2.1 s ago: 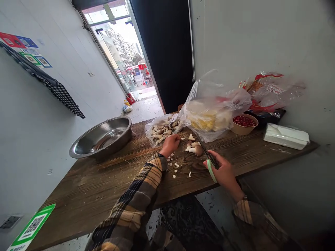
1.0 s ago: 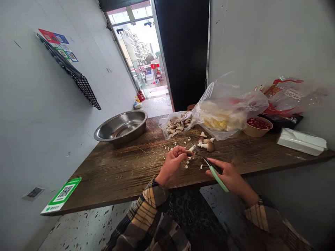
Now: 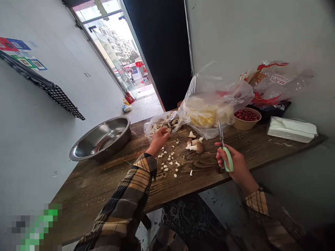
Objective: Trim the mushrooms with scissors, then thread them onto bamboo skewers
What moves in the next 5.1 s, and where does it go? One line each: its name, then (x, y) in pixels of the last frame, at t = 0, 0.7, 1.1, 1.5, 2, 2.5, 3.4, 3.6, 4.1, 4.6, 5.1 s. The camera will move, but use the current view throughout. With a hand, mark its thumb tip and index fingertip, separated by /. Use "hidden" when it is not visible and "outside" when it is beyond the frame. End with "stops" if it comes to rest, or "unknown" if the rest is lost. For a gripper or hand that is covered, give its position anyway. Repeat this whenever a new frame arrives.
green-handled scissors: (224, 149) (224, 149) (222, 150) (205, 173) (195, 181) (195, 181) (198, 184) (197, 185) (198, 186) stops
brown-capped mushroom: (189, 144) (191, 141) (179, 149) (163, 166) (163, 173) (166, 176) (166, 175) (167, 175) (168, 175) stops
left hand: (171, 134)/(170, 130) (194, 145)/(190, 139) (180, 149)/(178, 148) (160, 168)/(159, 165) (161, 176)/(161, 173) (164, 177)/(165, 175) (165, 179)/(164, 173) (166, 179)/(165, 174) stops
right hand: (219, 149)/(216, 145) (218, 149)/(216, 145) (216, 153)/(213, 147) (200, 179)/(199, 163) (194, 192)/(190, 173) (194, 191)/(192, 176) (196, 198)/(191, 177) (196, 199)/(191, 176) (197, 200)/(191, 179) (198, 198)/(192, 181) (201, 198)/(194, 182)

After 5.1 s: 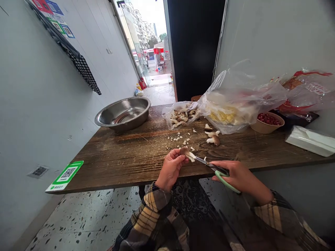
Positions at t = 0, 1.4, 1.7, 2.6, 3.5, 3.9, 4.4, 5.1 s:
green-handled scissors: (214, 168) (202, 159) (206, 155) (225, 145) (231, 143) (222, 144) (196, 150) (207, 166)
brown-capped mushroom: (187, 153) (196, 162) (196, 159) (174, 115) hidden hidden hidden hidden
large brown-capped mushroom: (215, 140) (215, 140) (215, 140) (215, 140) (212, 132) (202, 141) (192, 158) (177, 151)
left hand: (186, 155)/(184, 153) (196, 166)/(194, 157) (198, 159)/(197, 152) (181, 114)/(175, 112) (211, 137)/(207, 136) (205, 147)/(199, 146) (197, 165)/(196, 161) (179, 152)/(177, 150)
right hand: (214, 177)/(208, 164) (201, 163)/(199, 152) (202, 160)/(201, 149) (219, 148)/(223, 140) (225, 144)/(229, 138) (214, 145)/(217, 136) (194, 157)/(192, 143) (205, 174)/(204, 159)

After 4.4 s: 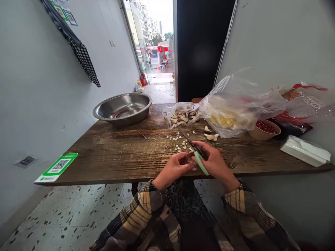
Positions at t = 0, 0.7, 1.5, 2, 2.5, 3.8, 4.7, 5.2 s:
green-handled scissors: (195, 151) (205, 167) (206, 172) (210, 171) (209, 173) (208, 172) (199, 161) (198, 161)
large brown-capped mushroom: (191, 158) (176, 150) (181, 152) (180, 153) (183, 155) (181, 155) (191, 162) (191, 165)
left hand: (196, 165)/(194, 162) (179, 151)/(177, 149) (183, 155)/(182, 152) (181, 155)/(180, 150) (183, 158)/(183, 154) (181, 157)/(178, 156) (190, 162)/(188, 162) (196, 169)/(191, 162)
right hand: (193, 157)/(192, 143) (203, 175)/(202, 160) (203, 177)/(201, 164) (208, 181)/(204, 164) (208, 183)/(201, 166) (206, 180)/(201, 166) (195, 168)/(195, 154) (195, 168)/(194, 156)

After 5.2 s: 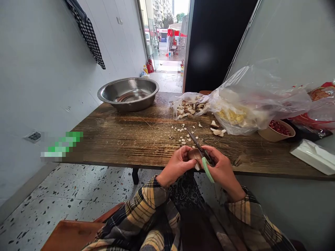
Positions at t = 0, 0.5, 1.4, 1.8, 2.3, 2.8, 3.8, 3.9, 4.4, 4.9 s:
green-handled scissors: (203, 155) (203, 151) (231, 144) (233, 142) (231, 141) (220, 149) (208, 162) (209, 163) (217, 162) (229, 151)
large brown-capped mushroom: (195, 158) (195, 156) (184, 107) hidden hidden hidden hidden hidden hidden hidden
slender brown-capped mushroom: (217, 132) (217, 132) (217, 132) (216, 128) (212, 122) (204, 129) (192, 140) (192, 142) (191, 140) (191, 138)
left hand: (200, 162)/(196, 155) (198, 153)/(197, 150) (188, 110)/(182, 105) (214, 129)/(214, 127) (214, 127)/(213, 126) (208, 129)/(203, 128) (198, 141)/(193, 141) (198, 142)/(193, 141) (193, 141)/(191, 139) (193, 139)/(191, 137)
right hand: (199, 161)/(199, 149) (201, 157)/(201, 145) (224, 144)/(228, 139) (230, 142)/(233, 138) (227, 143)/(230, 137) (217, 152)/(218, 141) (204, 166)/(203, 154) (205, 168)/(204, 156) (212, 165)/(213, 155) (222, 152)/(221, 143)

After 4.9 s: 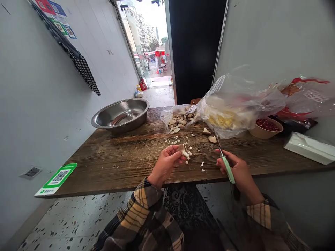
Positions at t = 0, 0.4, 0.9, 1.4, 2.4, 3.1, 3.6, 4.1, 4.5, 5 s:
green-handled scissors: (224, 158) (220, 166) (235, 146) (234, 147) (228, 158) (208, 176) (209, 177) stops
slender brown-capped mushroom: (184, 151) (188, 149) (180, 122) hidden hidden hidden hidden hidden hidden hidden
brown-capped mushroom: (206, 131) (206, 131) (206, 131) (206, 130) (177, 150) (179, 156) stops
left hand: (185, 152)/(184, 150) (189, 151)/(186, 149) (184, 124)/(180, 121) (206, 139)/(209, 136) (174, 151)/(171, 149) (177, 159)/(175, 156) (181, 162)/(176, 153) (181, 163)/(176, 151) (180, 163)/(175, 153) (181, 163)/(173, 152)
right hand: (216, 160)/(216, 151) (215, 170)/(215, 157) (230, 146)/(227, 143) (229, 146)/(227, 142) (220, 161)/(220, 152) (204, 182)/(201, 166) (209, 187)/(202, 169) (208, 188)/(201, 170) stops

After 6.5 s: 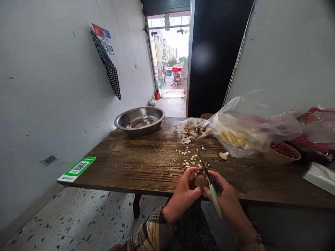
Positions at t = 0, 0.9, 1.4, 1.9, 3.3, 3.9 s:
green-handled scissors: (210, 184) (208, 183) (194, 184) (182, 186) hidden (233, 165)
brown-capped mushroom: (201, 182) (201, 183) (199, 184) (175, 189) (184, 126) hidden
left hand: (203, 189)/(201, 173) (205, 189)/(203, 173) (199, 193)/(200, 183) (178, 193)/(179, 192) (187, 133)/(189, 124) (214, 154)/(218, 148)

